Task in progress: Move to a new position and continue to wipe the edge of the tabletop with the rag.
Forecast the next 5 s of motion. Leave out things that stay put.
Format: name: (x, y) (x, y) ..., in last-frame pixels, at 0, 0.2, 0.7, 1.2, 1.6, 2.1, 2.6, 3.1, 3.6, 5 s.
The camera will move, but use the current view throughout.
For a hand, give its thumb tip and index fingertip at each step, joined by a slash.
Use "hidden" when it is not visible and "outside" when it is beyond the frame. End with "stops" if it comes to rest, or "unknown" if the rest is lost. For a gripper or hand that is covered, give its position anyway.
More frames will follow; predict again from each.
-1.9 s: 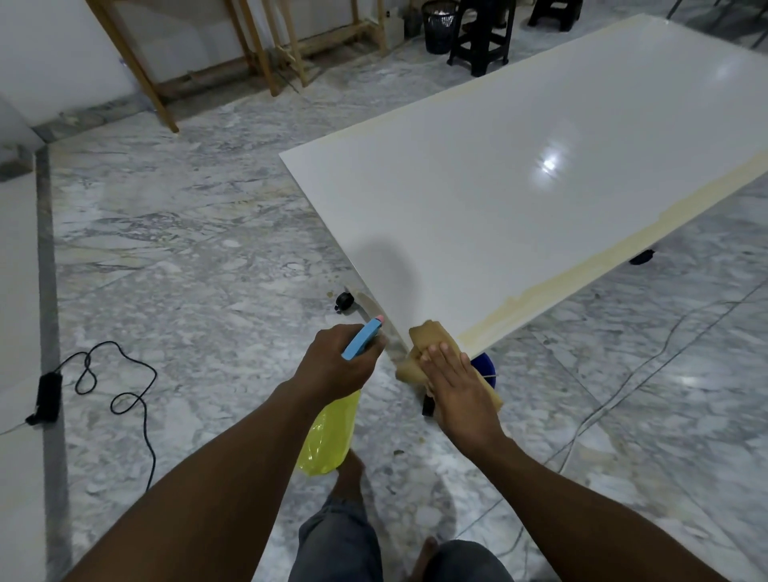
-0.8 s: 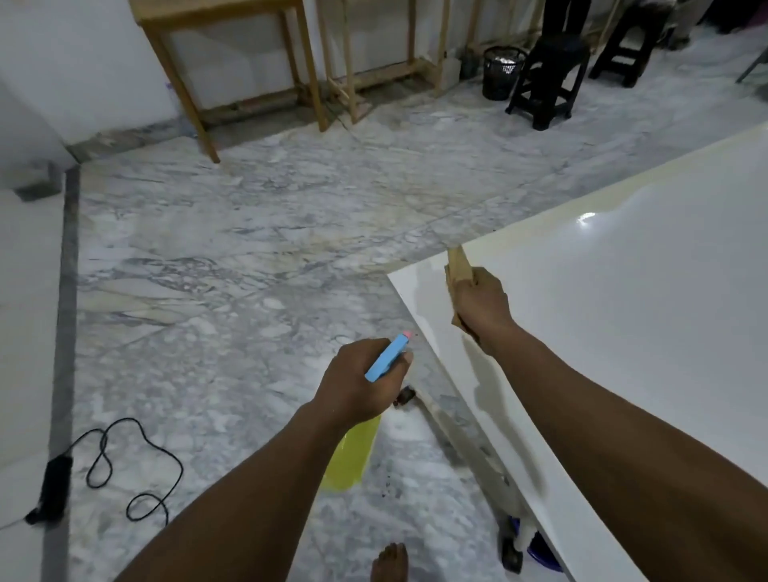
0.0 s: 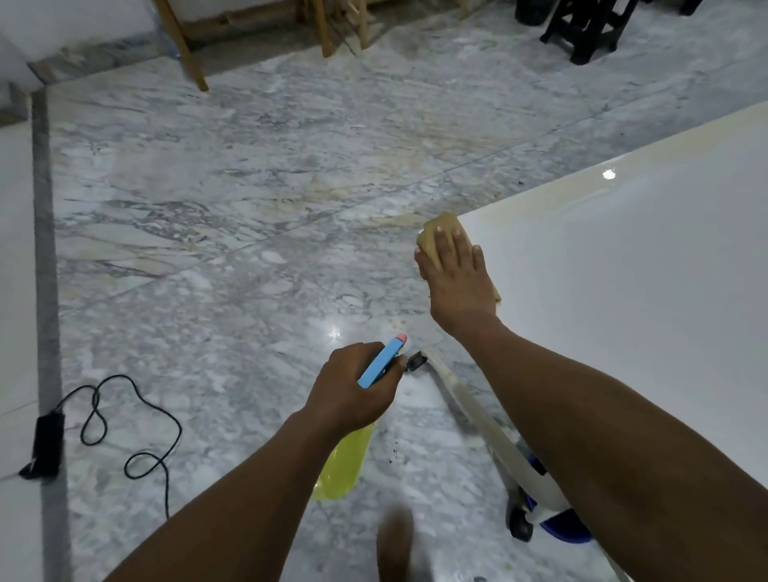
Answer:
yellow spray bottle with blue trigger: (354, 434) (377, 479) outside outside outside outside outside outside hidden outside
tan cloth rag: (449, 250) (472, 284) (596, 481) outside outside outside outside outside outside outside
left hand: (403, 356)/(377, 382) (431, 397)/(405, 423) outside outside outside outside outside outside unknown
right hand: (436, 284)/(421, 243) (460, 321)/(443, 276) (580, 521)/(563, 463) outside outside outside outside outside outside outside

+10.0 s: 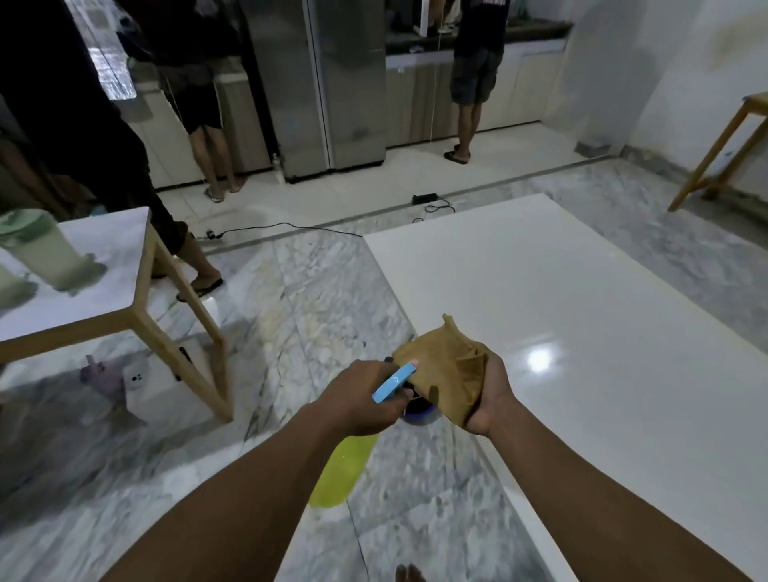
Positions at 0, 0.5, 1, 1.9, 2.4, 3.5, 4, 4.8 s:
yellow spray bottle with blue trigger: (352, 446) (319, 299) (303, 274) (349, 367) (374, 455) outside outside outside
tan cloth rag: (445, 368) (403, 250) (368, 235) (407, 303) (447, 371) outside outside outside
left hand: (404, 391)/(391, 402) (353, 265)/(339, 273) (329, 251)/(317, 260) (378, 329)/(366, 339) (410, 405)/(395, 418) outside outside outside
right hand: (454, 341)/(427, 351) (399, 238)/(397, 242) (366, 256)/(366, 234) (405, 334)/(399, 303) (449, 408)/(436, 371) outside outside unknown

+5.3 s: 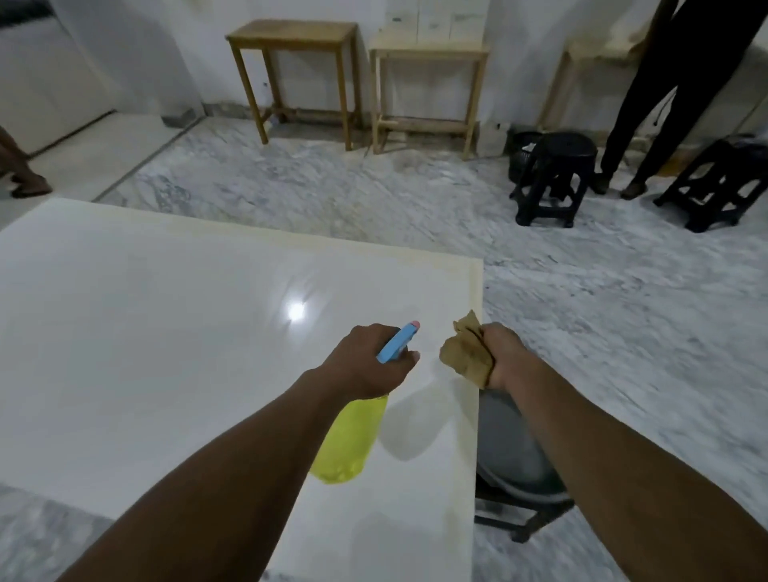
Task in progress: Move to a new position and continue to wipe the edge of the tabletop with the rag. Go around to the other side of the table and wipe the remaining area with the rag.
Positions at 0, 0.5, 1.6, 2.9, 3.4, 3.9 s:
yellow spray bottle with blue trigger: (358, 415) (408, 302) (363, 482) (430, 339) (424, 321) (422, 398)
tan cloth rag: (467, 350) (474, 265) (461, 429) (503, 277) (474, 264) (470, 339)
left hand: (415, 350)/(393, 360) (442, 262)/(425, 274) (424, 424)/(403, 433) (473, 298)/(460, 305) (457, 287)/(445, 297) (469, 354)/(452, 362)
right hand: (465, 324)/(466, 331) (466, 272)/(476, 261) (448, 444)/(462, 416) (510, 263)/(504, 270) (472, 270)/(475, 261) (468, 349)/(472, 335)

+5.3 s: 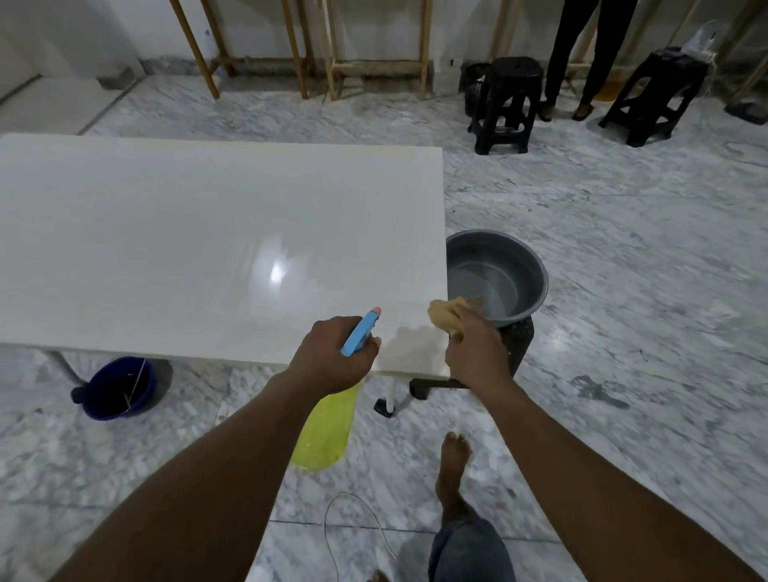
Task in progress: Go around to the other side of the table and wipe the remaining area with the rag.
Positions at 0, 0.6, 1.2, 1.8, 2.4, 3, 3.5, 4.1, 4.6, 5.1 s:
yellow spray bottle with blue trigger: (334, 402) (309, 440) (343, 347) (530, 215) (580, 149) (594, 84) (570, 47) (459, 3) outside (241, 19)
tan cloth rag: (449, 317) (431, 370) (498, 279) (621, 152) (660, 93) (673, 31) (599, 6) outside outside outside
left hand: (375, 333)/(356, 351) (351, 369)/(332, 386) (404, 270)/(388, 278) (579, 146)/(556, 148) (622, 92)/(603, 97) (622, 38)/(603, 49) (576, 12)/(576, 12) outside outside outside/(220, 1)
right hand: (457, 334)/(451, 306) (463, 408)/(423, 387) (512, 251)/(480, 263) (648, 94)/(597, 135) (680, 46)/(640, 78) (680, 4)/(648, 31) outside/(585, 7) outside outside outside

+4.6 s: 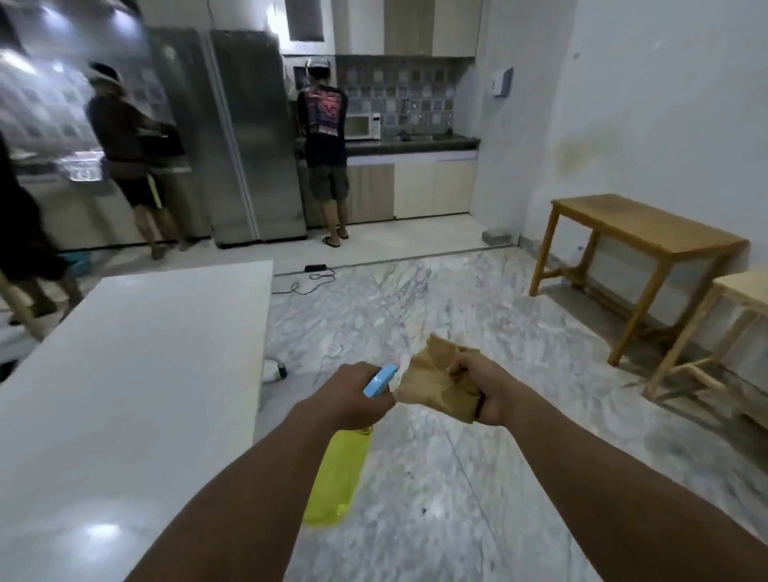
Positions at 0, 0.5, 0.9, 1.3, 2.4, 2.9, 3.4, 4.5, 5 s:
yellow spray bottle with blue trigger: (344, 454) (280, 322) (272, 280) (264, 259) (220, 261) (215, 275) (202, 302) (208, 334) (213, 324)
tan cloth rag: (439, 378) (335, 272) (311, 245) (286, 234) (257, 266) (257, 276) (255, 284) (252, 286) (247, 301)
left hand: (395, 394)/(380, 399) (305, 287)/(296, 294) (289, 254)/(283, 257) (277, 241)/(272, 240) (228, 252)/(223, 253) (224, 265)/(221, 264) (210, 288)/(204, 290) (213, 315)/(206, 322) (216, 307)/(212, 309)
right hand: (449, 375)/(438, 362) (343, 268)/(335, 266) (316, 241)/(310, 243) (288, 230)/(282, 234) (252, 268)/(256, 264) (253, 279)/(250, 274) (248, 285)/(251, 277) (239, 299)/(247, 286) (247, 310)/(241, 308)

